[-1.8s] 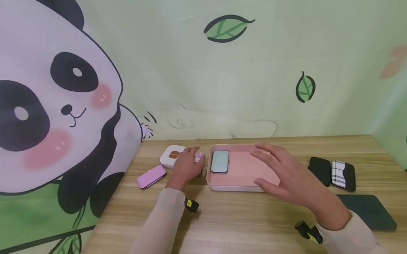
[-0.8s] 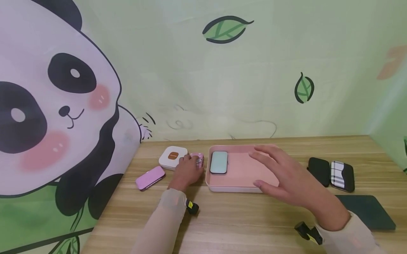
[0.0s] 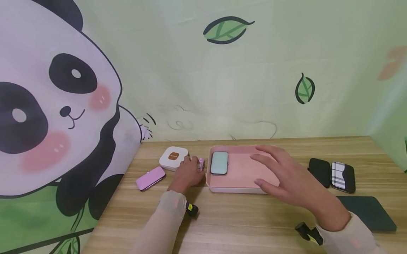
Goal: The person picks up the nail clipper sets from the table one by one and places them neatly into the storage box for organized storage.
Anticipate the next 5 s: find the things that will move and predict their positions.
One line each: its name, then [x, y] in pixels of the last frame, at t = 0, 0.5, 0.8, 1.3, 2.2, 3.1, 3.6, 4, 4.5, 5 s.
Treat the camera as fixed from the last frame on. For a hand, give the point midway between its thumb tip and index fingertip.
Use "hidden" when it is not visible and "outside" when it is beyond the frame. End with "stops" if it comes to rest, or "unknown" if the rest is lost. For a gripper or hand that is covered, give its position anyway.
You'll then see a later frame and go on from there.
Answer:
pink cartoon-patterned nail clipper case: [199, 164] [199, 165] [199, 165] [199, 165] [198, 162] [197, 158] stops
left hand: [197, 163] [196, 164] [198, 163] [198, 163] [197, 160] [197, 156] [198, 155] stops
right hand: [247, 167] [247, 166] [246, 166] [247, 167] [248, 167] [249, 164] [251, 162] [254, 159] [258, 159] [263, 159]

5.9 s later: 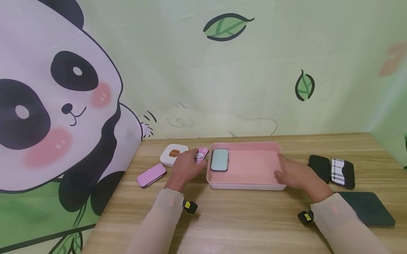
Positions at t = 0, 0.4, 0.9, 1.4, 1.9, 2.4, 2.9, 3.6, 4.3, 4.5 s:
pink cartoon-patterned nail clipper case: [201, 155] [201, 154] [201, 154] [204, 153] [210, 151] [217, 151] [222, 152] stops
left hand: [200, 153] [200, 152] [200, 151] [204, 150] [207, 149] [213, 149] [218, 151] [224, 152] [222, 150] [221, 148]

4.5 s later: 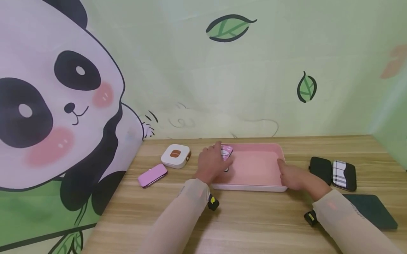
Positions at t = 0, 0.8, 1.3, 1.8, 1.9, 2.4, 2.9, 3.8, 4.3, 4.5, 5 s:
pink cartoon-patterned nail clipper case: [225, 154] [225, 154] [224, 155] [223, 157] [222, 157] [220, 155] [222, 155] [218, 156] stops
left hand: [222, 148] [223, 152] [222, 154] [226, 159] [225, 160] [224, 160] stops

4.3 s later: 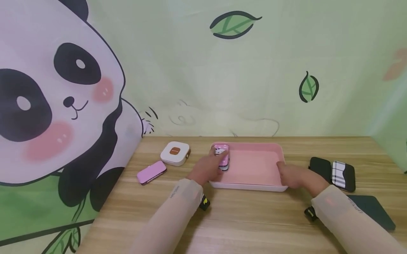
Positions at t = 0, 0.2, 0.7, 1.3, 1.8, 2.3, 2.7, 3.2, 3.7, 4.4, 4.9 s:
left hand: [222, 159] [221, 158] [221, 159] [221, 158] [220, 152] [223, 147] [228, 143] [235, 150] [238, 153] stops
right hand: [270, 166] [270, 166] [270, 165] [270, 166] [268, 164] [269, 147] [262, 141] [259, 149] [262, 153] [261, 154] [258, 156]

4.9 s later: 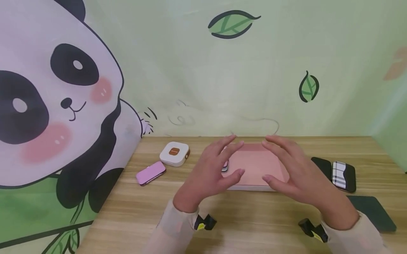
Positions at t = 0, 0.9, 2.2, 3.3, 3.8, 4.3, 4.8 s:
left hand: [238, 155] [222, 143] [199, 140] [187, 141] [184, 143] [181, 148] [181, 152]
right hand: [256, 158] [255, 157] [250, 160] [244, 166] [238, 172] [237, 173] [240, 172]

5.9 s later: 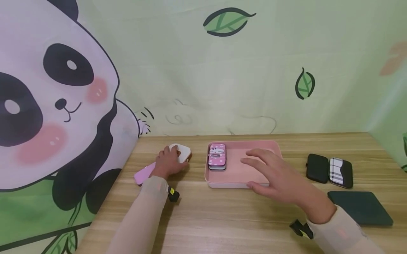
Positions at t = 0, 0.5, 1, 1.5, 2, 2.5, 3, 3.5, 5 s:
white square case with brown label: [178, 153] [178, 153] [178, 153] [178, 153] [179, 154] [178, 151] [183, 148] [187, 146] [200, 144]
left hand: [182, 152] [181, 150] [182, 151] [181, 151] [182, 151] [181, 149] [185, 145] [190, 142] [201, 141]
right hand: [239, 169] [239, 169] [240, 169] [240, 169] [240, 168] [241, 168] [241, 167] [242, 166] [248, 160]

